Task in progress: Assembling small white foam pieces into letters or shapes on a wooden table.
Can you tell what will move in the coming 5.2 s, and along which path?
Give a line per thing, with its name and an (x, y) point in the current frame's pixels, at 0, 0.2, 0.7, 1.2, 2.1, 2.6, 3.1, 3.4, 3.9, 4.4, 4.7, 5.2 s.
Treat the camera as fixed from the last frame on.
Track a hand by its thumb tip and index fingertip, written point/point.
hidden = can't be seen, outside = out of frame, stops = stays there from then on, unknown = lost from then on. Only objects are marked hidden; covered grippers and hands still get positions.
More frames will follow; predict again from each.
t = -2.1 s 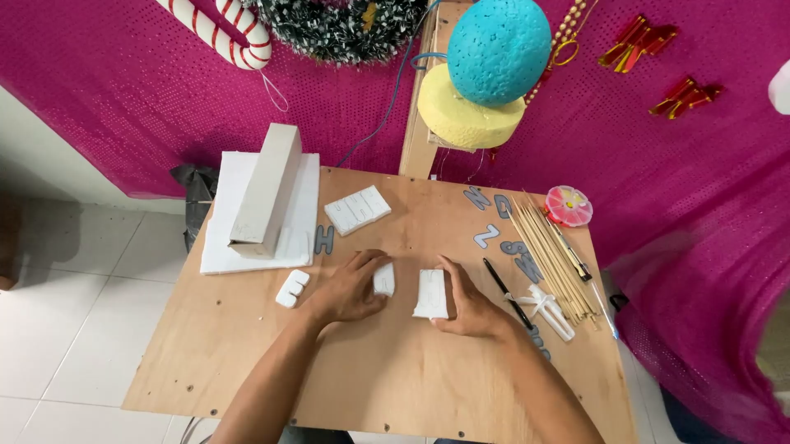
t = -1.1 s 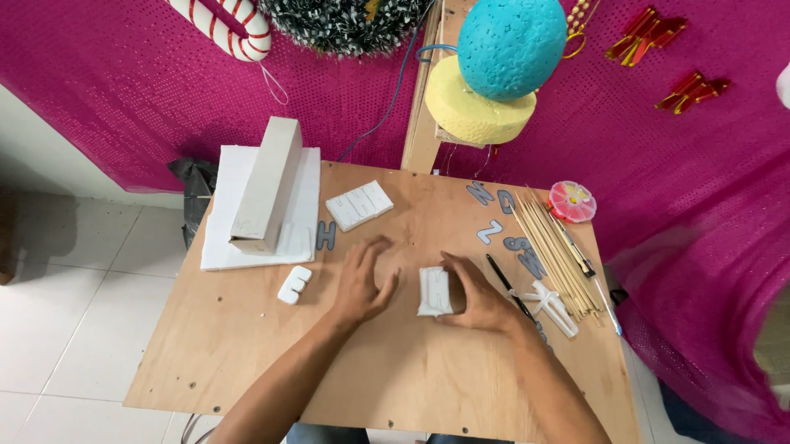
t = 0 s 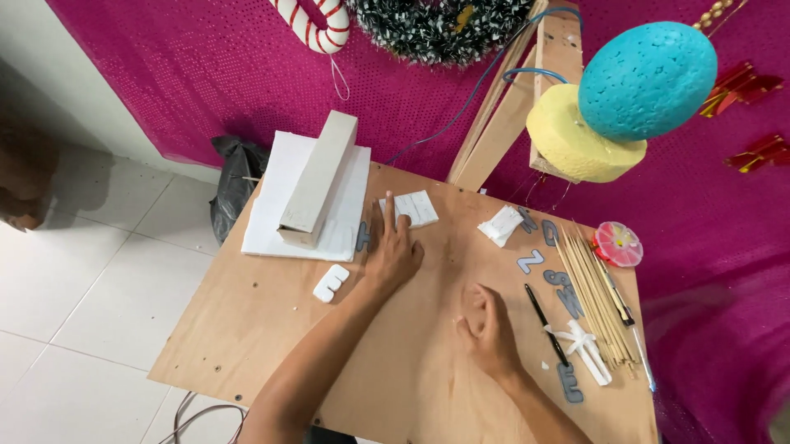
white foam block with traced letters: (411, 210) (419, 213) (442, 227) (447, 233) (447, 234) (446, 234) (447, 236) stops
left hand: (411, 243)/(407, 229) (409, 235)/(408, 222) (433, 244)/(426, 231) (438, 251)/(437, 224) (432, 238)/(434, 217) (431, 242)/(430, 219) (433, 243)/(431, 219) stops
right hand: (460, 319)/(474, 288) (479, 307)/(482, 285) (482, 246)/(485, 241) (467, 243)/(472, 224) (464, 246)/(468, 230) (465, 246)/(469, 230) (465, 248)/(469, 232) (466, 249)/(469, 233) (467, 250)/(469, 233) (470, 247)/(470, 233) stops

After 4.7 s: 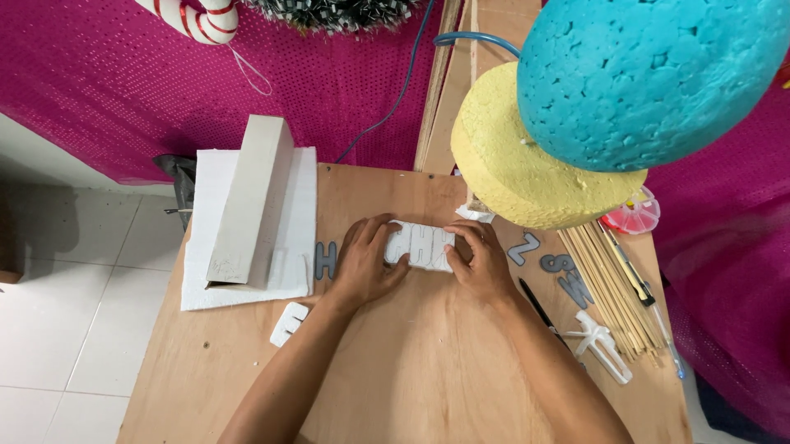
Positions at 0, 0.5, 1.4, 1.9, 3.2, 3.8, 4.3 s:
white foam block with traced letters: (420, 247) (420, 248) (421, 251) (421, 252) (421, 258) stops
right hand: (449, 248)/(447, 230) (453, 244)/(449, 230) (454, 245)/(450, 233) (455, 244)/(450, 236) (460, 244)/(452, 243) stops

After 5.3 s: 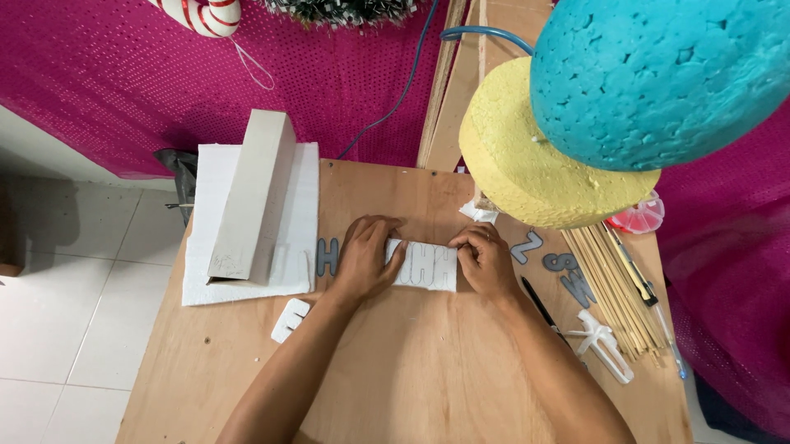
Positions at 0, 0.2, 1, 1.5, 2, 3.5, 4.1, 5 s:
white foam block with traced letters: (422, 265) (422, 266) (422, 270) (422, 271) (422, 274) (422, 281) (421, 283) (410, 294)

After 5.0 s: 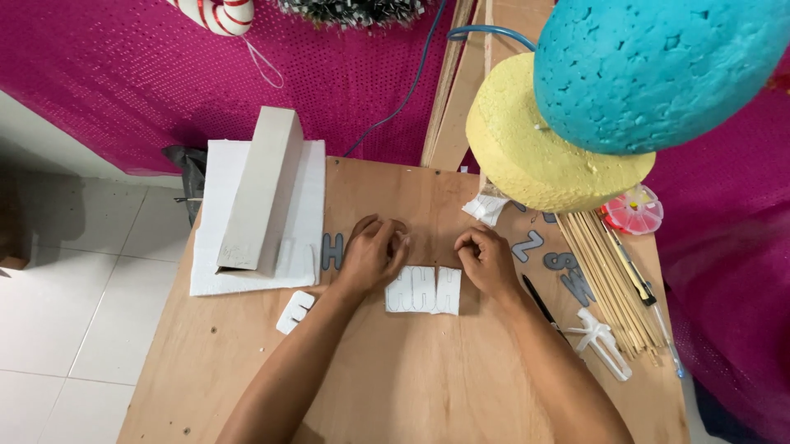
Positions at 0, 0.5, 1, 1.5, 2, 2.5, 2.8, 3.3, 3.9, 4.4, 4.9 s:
white foam block with traced letters: (412, 290) (413, 294) (413, 291) (412, 294) (433, 316) (487, 272) (468, 244) (448, 228) (436, 232) stops
narrow white foam piece: (448, 291) (448, 289) (450, 287) (522, 261) (543, 257) stops
left hand: (407, 242)/(404, 232) (414, 281)/(408, 254) (411, 325)/(407, 265) (405, 323)/(407, 269) (425, 348)/(423, 299) (409, 295)/(405, 277) (396, 270)/(399, 257) (407, 240)/(408, 228) (416, 232)/(418, 212) (414, 238)/(416, 215) (411, 236)/(415, 219)
right hand: (465, 247)/(456, 247) (450, 307)/(460, 256) (453, 320)/(459, 265) (516, 288)/(537, 252) (447, 343)/(453, 294) (488, 307)/(506, 268) (463, 271)/(486, 240) (454, 257)/(458, 225) (456, 248)/(448, 222) (455, 247)/(447, 229) (455, 247)/(448, 229)

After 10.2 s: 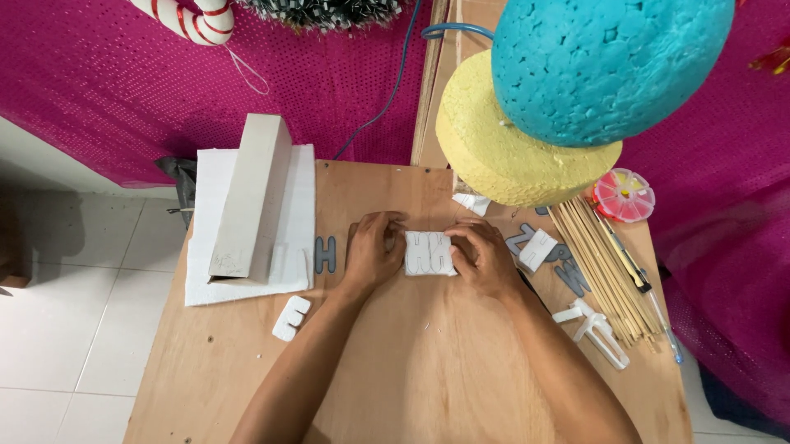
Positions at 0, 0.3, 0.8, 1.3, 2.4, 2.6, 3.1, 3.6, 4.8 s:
white foam block with traced letters: (428, 253) (428, 254) (429, 257) (429, 259) (429, 264) (430, 265) (429, 266) (429, 269) (430, 275)

